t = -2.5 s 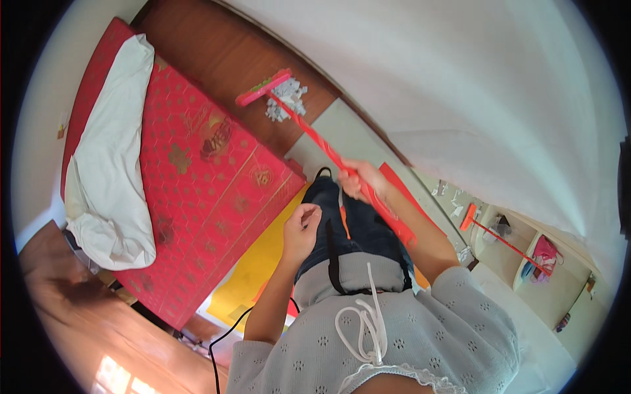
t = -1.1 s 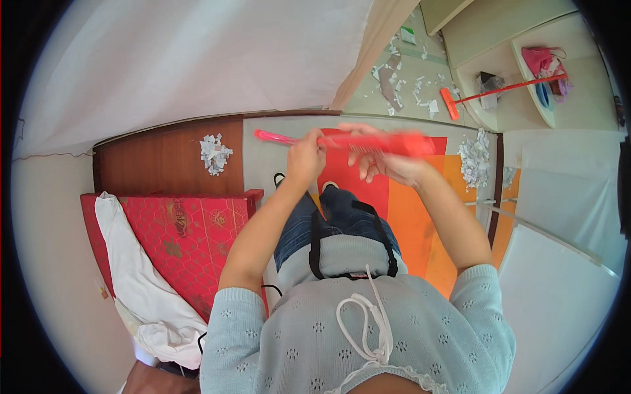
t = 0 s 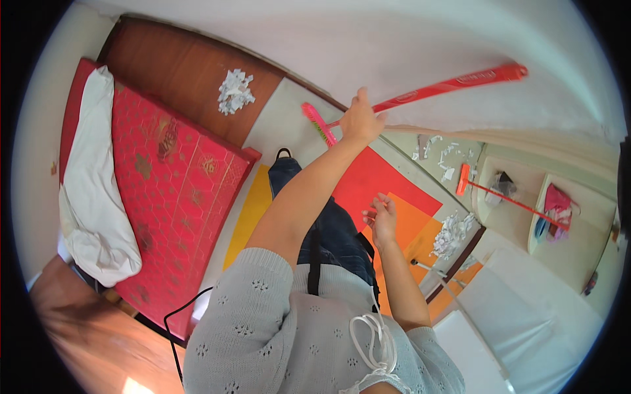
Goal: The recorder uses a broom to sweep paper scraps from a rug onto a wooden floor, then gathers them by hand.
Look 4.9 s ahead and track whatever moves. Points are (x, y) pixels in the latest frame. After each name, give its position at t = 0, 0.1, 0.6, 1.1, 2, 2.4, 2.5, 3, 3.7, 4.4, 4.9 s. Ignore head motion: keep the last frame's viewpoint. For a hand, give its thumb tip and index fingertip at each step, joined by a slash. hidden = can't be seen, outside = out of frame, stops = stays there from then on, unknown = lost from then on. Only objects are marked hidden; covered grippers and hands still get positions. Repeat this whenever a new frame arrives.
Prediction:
red-handled broom with pink head: (386, 105) (380, 112) (274, 99) stops
left hand: (380, 113)/(361, 92) (349, 122)/(331, 109) (218, 143)/(217, 150) (227, 112)/(221, 123) (240, 115)/(239, 121) (274, 162)/(278, 162) (277, 166)/(282, 168) (254, 157)/(255, 181) (228, 116)/(215, 121) (238, 106)/(220, 114) (224, 106)/(221, 109)
right hand: (378, 199)/(380, 195) (375, 192)/(381, 188) (264, 115)/(278, 107) (245, 92)/(246, 75) (257, 97)/(260, 92) (262, 91)/(266, 88) (264, 91)/(269, 87) (263, 88)/(267, 84) (253, 93)/(259, 82) (233, 83)/(232, 73) (228, 93)/(227, 87)

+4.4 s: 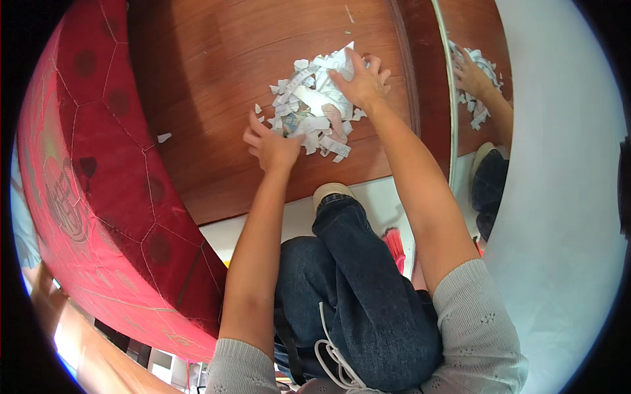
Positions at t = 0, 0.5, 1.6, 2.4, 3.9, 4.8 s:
bunch of white paper scraps: (314, 105) (306, 114) (320, 106) (315, 104) (315, 107) (288, 125)
left hand: (300, 136)/(250, 116) (272, 103)/(260, 100) (244, 110)/(223, 113) (305, 115)/(274, 134) (329, 119)/(313, 114) (283, 115)/(290, 109)
right hand: (335, 77)/(350, 55) (306, 90)/(313, 73) (360, 136)/(381, 125) (333, 98)/(358, 77) (330, 111)/(308, 117) (345, 118)/(326, 120)

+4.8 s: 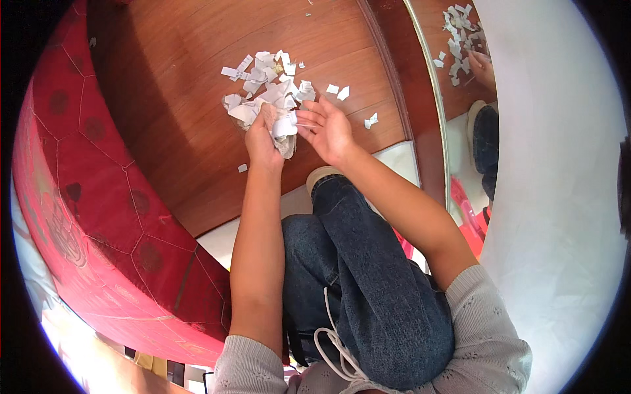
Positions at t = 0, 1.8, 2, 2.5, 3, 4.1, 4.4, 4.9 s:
bunch of white paper scraps: (271, 116) (242, 155) (239, 163) (229, 165) (255, 153) stops
handful of small paper bits: (264, 73) (264, 73) (264, 73) (264, 73) (288, 88) (281, 82) (287, 89) (288, 92)
left hand: (264, 106)/(270, 100) (241, 153)/(248, 144) (230, 158)/(239, 152) (210, 169)/(222, 150) (249, 145)/(260, 140) (255, 150)/(262, 141) stops
right hand: (325, 97)/(307, 103) (242, 143)/(228, 134) (252, 152)/(239, 145) (258, 180)/(237, 175) (284, 108)/(273, 79) (292, 135)/(266, 105) (286, 120)/(285, 109) (297, 100)/(301, 96)

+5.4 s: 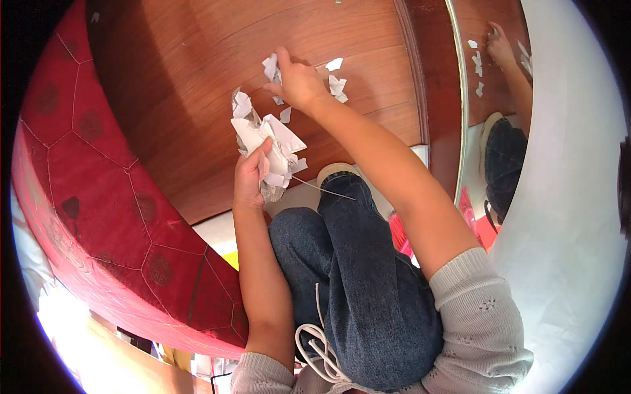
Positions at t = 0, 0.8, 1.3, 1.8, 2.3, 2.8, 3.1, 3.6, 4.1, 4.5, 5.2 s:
handful of small paper bits: (276, 71) (352, 52) (376, 119) (342, 92) (307, 86) (303, 93) (325, 84) (315, 54) (315, 59) (335, 83) (348, 94)
right hand: (273, 82)/(282, 59) (341, 52)/(348, 49) (365, 116)/(374, 96) (335, 86)/(341, 64) (292, 109)/(300, 66) (293, 103)/(293, 92) (317, 78)/(321, 70) (292, 60)/(306, 47) (302, 67)/(308, 62) (325, 77)/(328, 68) (335, 85)/(343, 89)

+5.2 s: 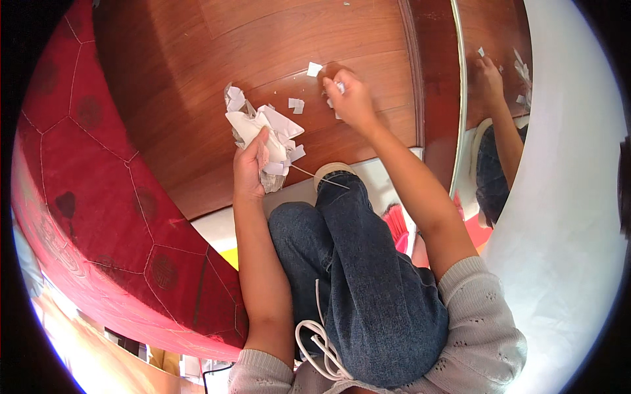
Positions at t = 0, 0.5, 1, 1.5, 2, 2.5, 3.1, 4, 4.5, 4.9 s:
bunch of white paper scraps: (264, 136) (261, 137) (264, 136) (263, 136) (264, 136) (267, 139) (277, 150) (296, 187) (280, 190) (326, 222)
handful of small paper bits: (339, 90) (325, 72) (329, 96) (304, 114) (315, 114) (326, 114) (343, 126) (392, 164) (365, 203) (355, 221)
left hand: (263, 132)/(268, 124) (258, 131)/(266, 126) (261, 132)/(266, 124) (261, 131)/(267, 124) (261, 132)/(267, 124) (258, 130)/(265, 121) (260, 137)/(264, 121) (287, 162)/(291, 146) (285, 182)/(280, 163) (319, 197)/(316, 179)
right hand: (327, 80)/(335, 84) (320, 73)/(321, 60) (322, 95)/(330, 83) (301, 113)/(305, 106) (293, 112)/(298, 105) (325, 115)/(328, 104) (299, 100)/(306, 96) (387, 112)/(396, 137) (364, 156)/(365, 180) (369, 190)/(364, 203)

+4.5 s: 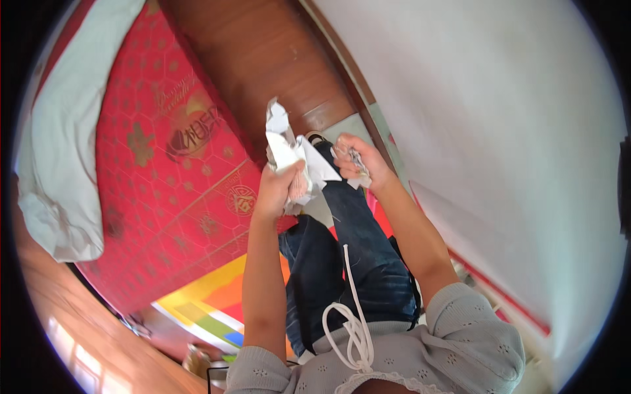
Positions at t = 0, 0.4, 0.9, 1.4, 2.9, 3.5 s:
bunch of white paper scraps: (294, 158) (327, 178) (390, 231) (362, 211) (403, 227) (416, 240)
handful of small paper bits: (355, 165) (358, 189) (361, 241) (333, 233) (389, 229) hidden
left hand: (301, 161)/(297, 152) (327, 171)/(325, 162) (379, 220)/(377, 215) (354, 207)/(354, 204) (407, 216)/(406, 193) (430, 198)/(413, 192)
right hand: (346, 133)/(350, 149) (363, 163)/(361, 172) (378, 230)/(375, 233) (351, 230)/(345, 231) (399, 245)/(399, 229) (414, 220)/(415, 213)

